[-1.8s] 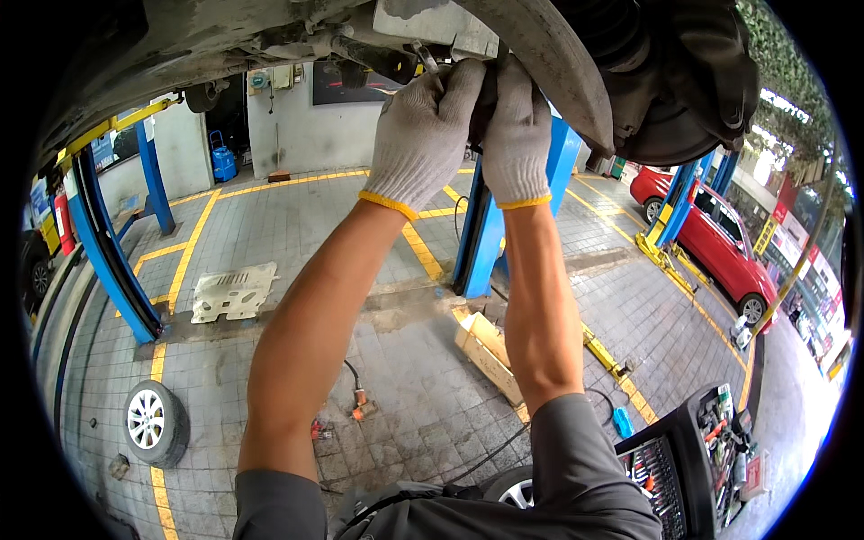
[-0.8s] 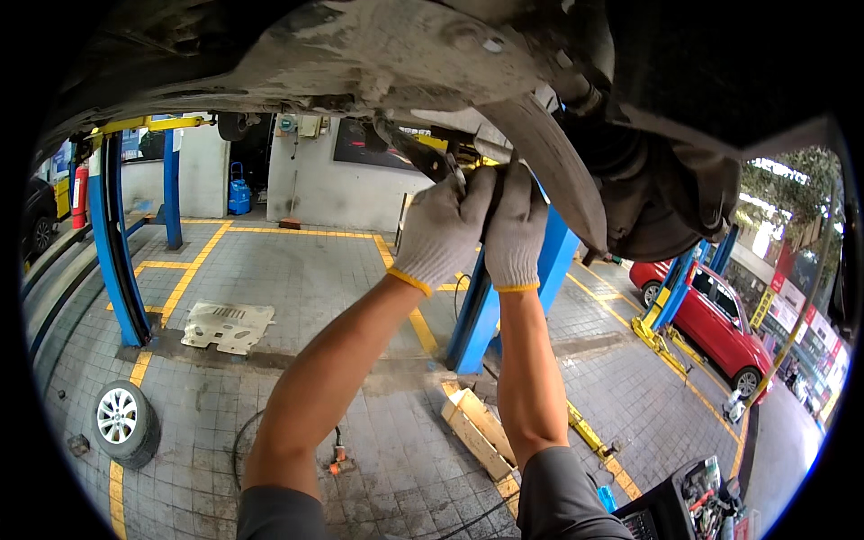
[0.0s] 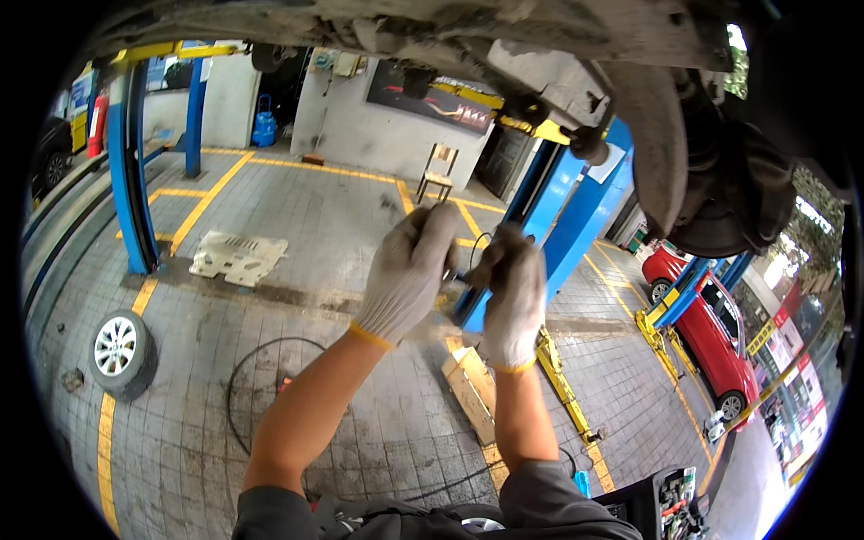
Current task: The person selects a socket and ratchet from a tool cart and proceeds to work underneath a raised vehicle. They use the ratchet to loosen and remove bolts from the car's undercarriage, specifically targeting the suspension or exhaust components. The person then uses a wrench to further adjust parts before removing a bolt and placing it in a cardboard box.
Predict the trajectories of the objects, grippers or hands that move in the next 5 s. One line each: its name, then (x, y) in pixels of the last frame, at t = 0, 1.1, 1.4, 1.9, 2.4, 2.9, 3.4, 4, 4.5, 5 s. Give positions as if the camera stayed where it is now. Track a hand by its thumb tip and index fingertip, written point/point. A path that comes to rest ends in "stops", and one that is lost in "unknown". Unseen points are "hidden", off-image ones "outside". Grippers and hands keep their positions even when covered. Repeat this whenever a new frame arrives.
silver combination wrench: (450, 275) (206, 459) (119, 471) (65, 400) hidden hidden hidden hidden hidden hidden
black-handled socket ratchet: (483, 273) (275, 465) (157, 429) (59, 331) hidden hidden hidden hidden hidden hidden
left hand: (446, 212)/(445, 249) (174, 454)/(195, 446) (104, 476)/(114, 455) unknown
right hand: (522, 251)/(494, 234) (263, 472)/(260, 463) (143, 433)/(142, 440) (51, 341)/(56, 341) unknown

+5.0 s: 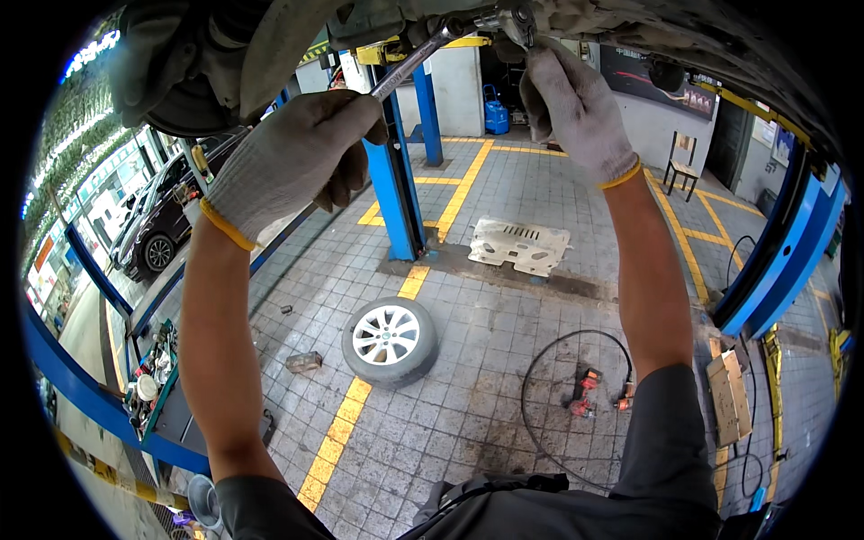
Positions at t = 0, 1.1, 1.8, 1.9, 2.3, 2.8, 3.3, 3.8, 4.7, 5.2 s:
silver combination wrench: (381, 92) (386, 87) (466, 90) (457, 88) (396, 69) (445, 103) (395, 72) (435, 101) (405, 89) (459, 100)
black-handled socket ratchet: (535, 74) (537, 67) (512, 92) (506, 91) (554, 40) (515, 93) (554, 43) (527, 90) (545, 64) (509, 98)
left hand: (375, 101)/(367, 148) (389, 90)/(378, 143) (478, 109)/(483, 131) (477, 109)/(480, 132) (389, 73)/(369, 147) (436, 110)/(460, 145) (389, 78)/(373, 145) (423, 118)/(438, 160) (384, 97)/(387, 148) (451, 112)/(475, 148)
right hand: (530, 57)/(511, 63) (538, 69)/(525, 75) (508, 102)/(492, 135) (503, 108)/(496, 128) (547, 43)/(545, 29) (507, 101)/(494, 138) (547, 55)/(546, 51) (516, 99)/(509, 145) (535, 67)/(534, 94) (503, 108)/(489, 165)

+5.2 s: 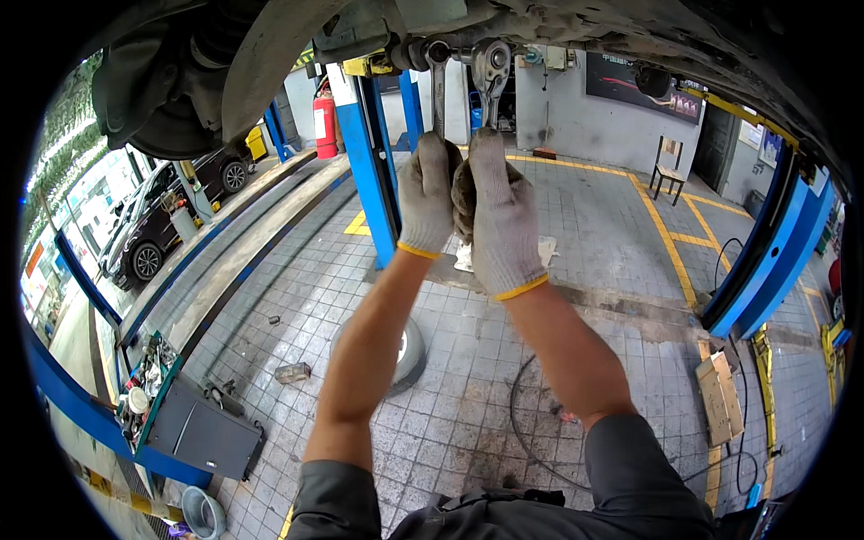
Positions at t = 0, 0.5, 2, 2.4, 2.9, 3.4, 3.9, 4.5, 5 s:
silver combination wrench: (439, 121) (366, 103) (382, 129) (411, 129) (411, 124) (391, 117) (442, 117) (388, 120) (431, 114)
black-handled socket ratchet: (487, 121) (515, 74) (507, 86) (502, 99) (492, 100) (516, 80) (492, 112) (511, 80) (474, 114)
left hand: (431, 135)/(455, 169) (355, 122)/(351, 174) (382, 143)/(380, 188) (421, 148)/(428, 189) (413, 144)/(415, 195) (389, 130)/(383, 191) (449, 135)/(463, 159) (372, 132)/(371, 192) (461, 142)/(460, 152)
right hand: (482, 133)/(468, 189) (513, 86)/(511, 103) (500, 92)/(502, 125) (498, 106)/(500, 158) (483, 112)/(480, 163) (508, 86)/(505, 116) (483, 121)/(470, 174) (506, 83)/(505, 118) (477, 126)/(467, 176)

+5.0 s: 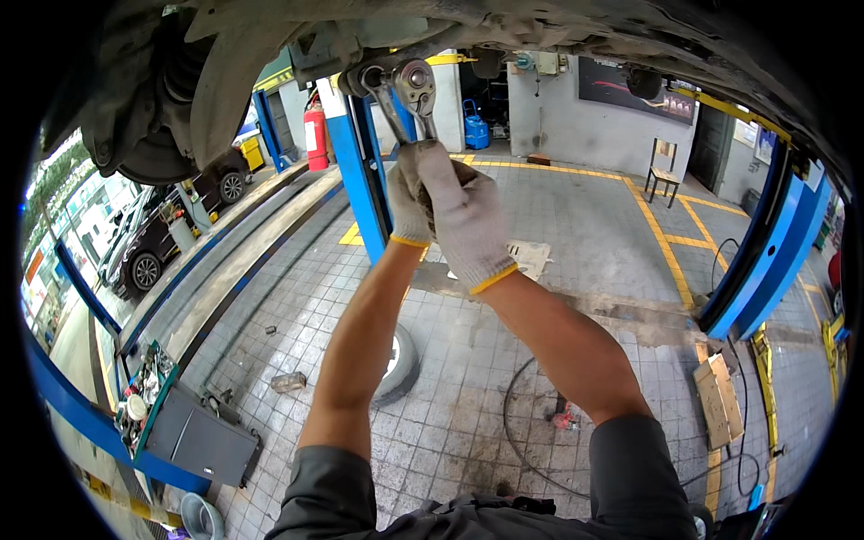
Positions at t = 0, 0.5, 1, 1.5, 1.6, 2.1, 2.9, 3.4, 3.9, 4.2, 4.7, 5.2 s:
silver combination wrench: (398, 131) (326, 141) (387, 143) (334, 143) (333, 145) (393, 131) (335, 151) (314, 147) (391, 138) (338, 151) (358, 146) (355, 140)
black-handled socket ratchet: (428, 132) (465, 80) (431, 128) (466, 77) (458, 82) (424, 118) (459, 84) (453, 93) (417, 126) (447, 95) (453, 104) (426, 109)
left hand: (427, 158)/(429, 167) (310, 157)/(316, 217) (396, 168)/(406, 172) (318, 154)/(324, 214) (313, 158)/(319, 216) (411, 157)/(422, 174) (315, 168)/(321, 222) (299, 163)/(304, 207) (400, 167)/(416, 170) (330, 165)/(350, 219) (347, 162)/(366, 198) (336, 154)/(368, 201)
right hand: (427, 144)/(425, 193) (458, 98)/(469, 113) (418, 144)/(417, 193) (459, 94)/(478, 110) (449, 98)/(466, 119) (419, 140)/(418, 194) (449, 100)/(467, 113) (451, 101)/(463, 133) (418, 139)/(418, 205) (443, 111)/(453, 124) (442, 126)/(453, 160) (428, 128)/(428, 169)

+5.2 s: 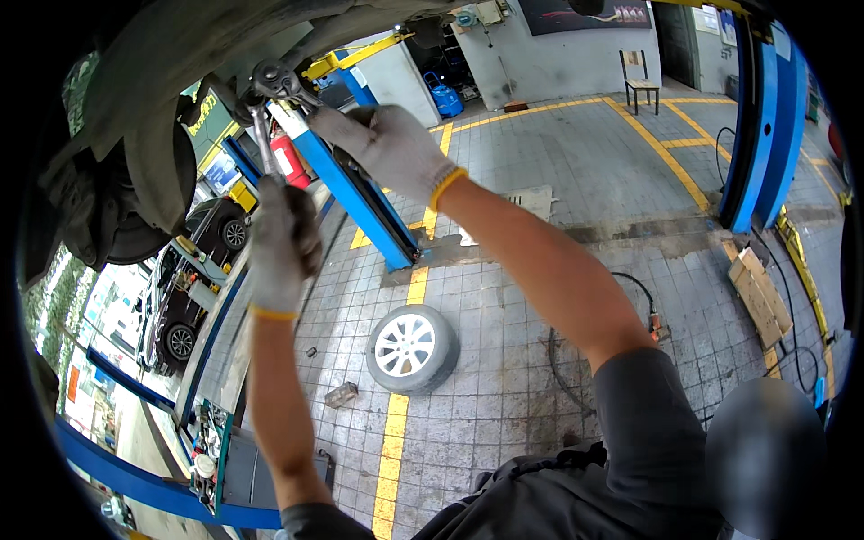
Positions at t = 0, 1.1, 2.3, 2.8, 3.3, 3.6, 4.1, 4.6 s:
silver combination wrench: (269, 162) (282, 163) (254, 184) (274, 166) (291, 152) (299, 156) (287, 170) (281, 169)
black-handled socket ratchet: (313, 108) (328, 92) (272, 73) (303, 182) (305, 171) (281, 76) (322, 162) (360, 111)
left hand: (257, 181)/(302, 209) (276, 177)/(320, 209) (263, 193)/(290, 225) (342, 140)/(353, 153) (315, 173)/(311, 179) (320, 159)/(332, 195) (309, 170)/(321, 208) (301, 174)/(312, 210)
right hand: (312, 125)/(345, 158) (327, 115)/(354, 125) (302, 53)/(300, 38) (260, 124)/(271, 109) (256, 123)/(272, 106) (286, 77)/(281, 24) (289, 119)/(285, 87) (284, 88)/(287, 62)

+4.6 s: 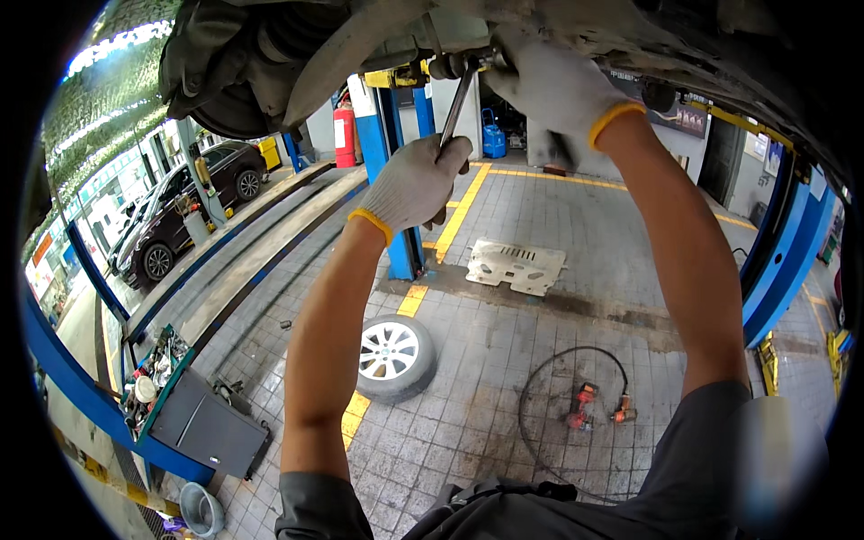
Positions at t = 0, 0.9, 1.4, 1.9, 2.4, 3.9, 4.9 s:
silver combination wrench: (448, 130) (459, 131) (446, 124) (418, 101) (420, 98) (453, 76) (461, 68)
black-handled socket ratchet: (545, 124) (500, 68) (499, 65) (498, 66) (497, 64) (529, 129) (513, 137)
left hand: (470, 143)/(454, 178) (476, 143)/(461, 180) (464, 137)/(458, 168) (425, 106)/(406, 152) (418, 109)/(392, 151) (458, 75)/(463, 97) (466, 69)/(472, 104)
right hand: (500, 71)/(504, 53) (507, 75)/(507, 44) (504, 75)/(501, 41) (499, 76)/(509, 41) (500, 76)/(510, 45) (483, 71)/(495, 71) (482, 77)/(502, 67)

